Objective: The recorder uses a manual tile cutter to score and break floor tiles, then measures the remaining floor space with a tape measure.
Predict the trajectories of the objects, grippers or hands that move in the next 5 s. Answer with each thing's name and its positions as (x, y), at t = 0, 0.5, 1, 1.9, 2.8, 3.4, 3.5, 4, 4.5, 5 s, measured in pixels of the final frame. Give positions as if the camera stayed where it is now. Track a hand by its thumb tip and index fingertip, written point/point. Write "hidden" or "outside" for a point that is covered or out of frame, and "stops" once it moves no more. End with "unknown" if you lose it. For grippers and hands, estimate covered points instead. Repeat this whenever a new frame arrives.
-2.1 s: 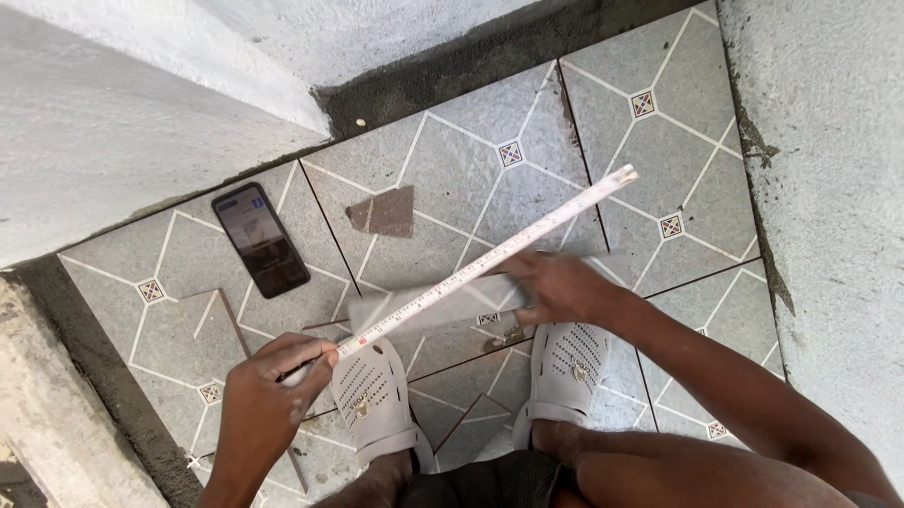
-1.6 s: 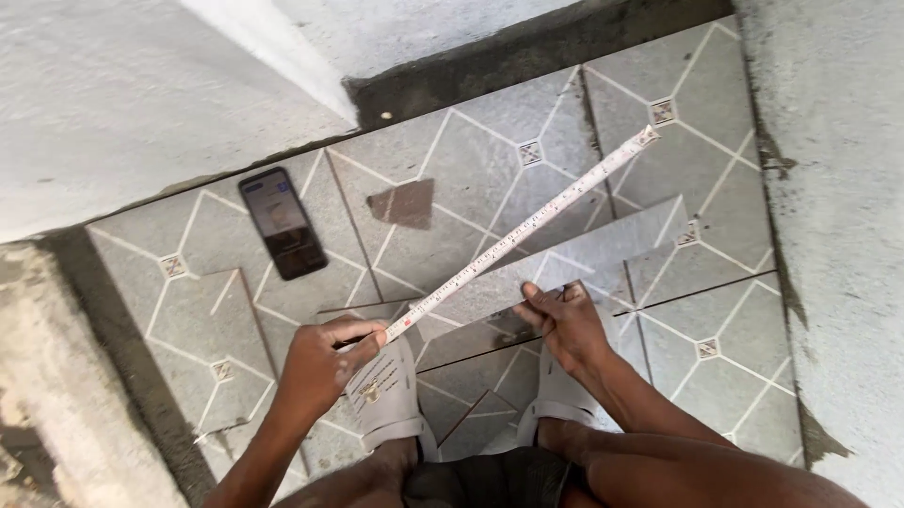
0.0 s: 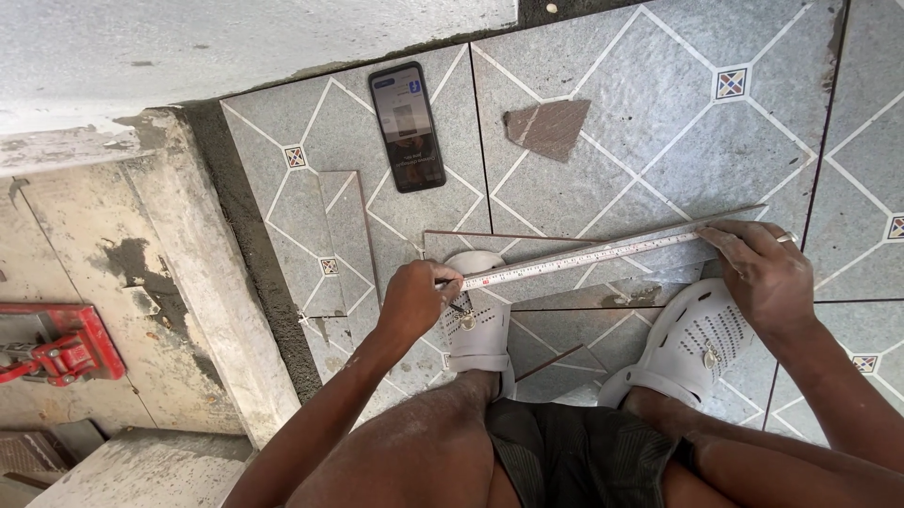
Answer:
tape measure with white blade: (568, 261) (570, 260) (569, 259) (577, 270) (579, 265) (546, 215) (504, 251) (457, 271) (447, 336) (375, 354)
long grey patterned tile strip: (619, 255) (607, 259) (610, 263) (612, 272) (611, 270) (602, 268) (601, 272) (737, 242) (518, 245) (357, 306)
left hand: (458, 287)/(459, 285) (461, 285)/(462, 280) (463, 290)/(460, 282) (464, 288)/(461, 278) (459, 288)/(456, 280) (480, 257)/(477, 252) (501, 253)/(488, 239) (466, 270)/(457, 263) (455, 335)/(483, 345) (386, 335)/(406, 339)
right hand: (717, 252)/(705, 231) (721, 236)/(723, 227) (726, 233)/(719, 225) (730, 257)/(730, 251) (742, 246)/(746, 239) (651, 283)/(622, 292) (638, 284)/(618, 294) (773, 244)/(753, 233) (560, 261)/(582, 249) (347, 181)/(336, 119)

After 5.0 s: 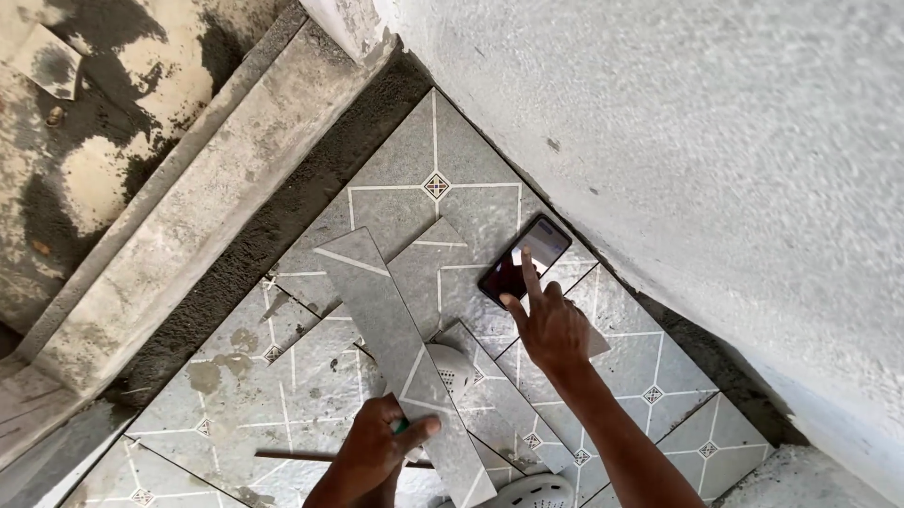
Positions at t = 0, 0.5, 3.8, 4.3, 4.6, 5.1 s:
long grey patterned tile strip: (405, 367) (406, 375) (157, 411) hidden hidden hidden
right hand: (504, 295)/(531, 249) (512, 312)/(555, 264) (236, 409)/(275, 437) unknown

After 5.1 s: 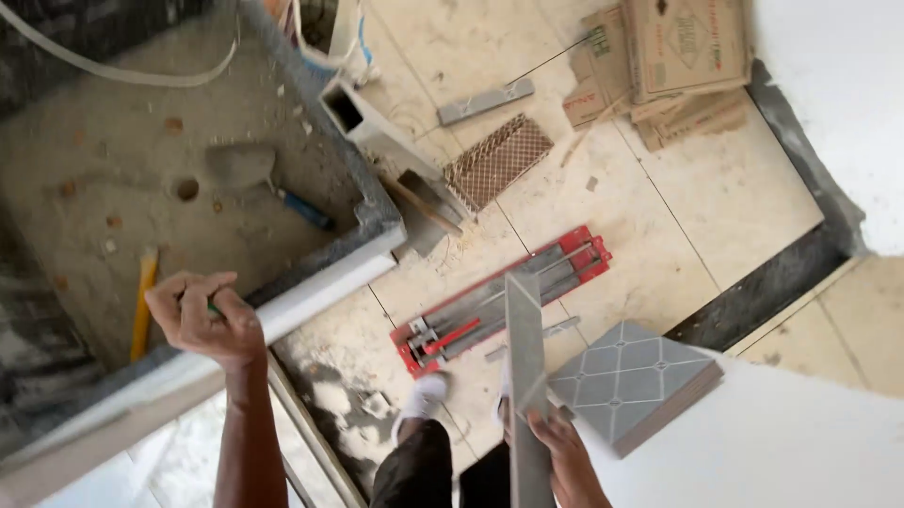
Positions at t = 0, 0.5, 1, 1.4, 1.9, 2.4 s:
long grey patterned tile strip: (527, 402) (481, 384) (435, 465) (450, 424) (461, 423) (459, 419)
red tile cutter lever handle: (452, 336) (452, 336) (452, 336) (444, 341) (443, 331) (428, 342)
left hand: (214, 298)/(231, 294) (492, 421)/(446, 409) (454, 473)/(440, 484) (464, 429)/(446, 434) (465, 419)/(450, 417) (466, 410)/(447, 412)
right hand: (536, 418)/(527, 408) (509, 436)/(508, 433) (466, 384)/(466, 376) (446, 353)/(442, 341) (443, 346)/(440, 336) (438, 349)/(428, 338)

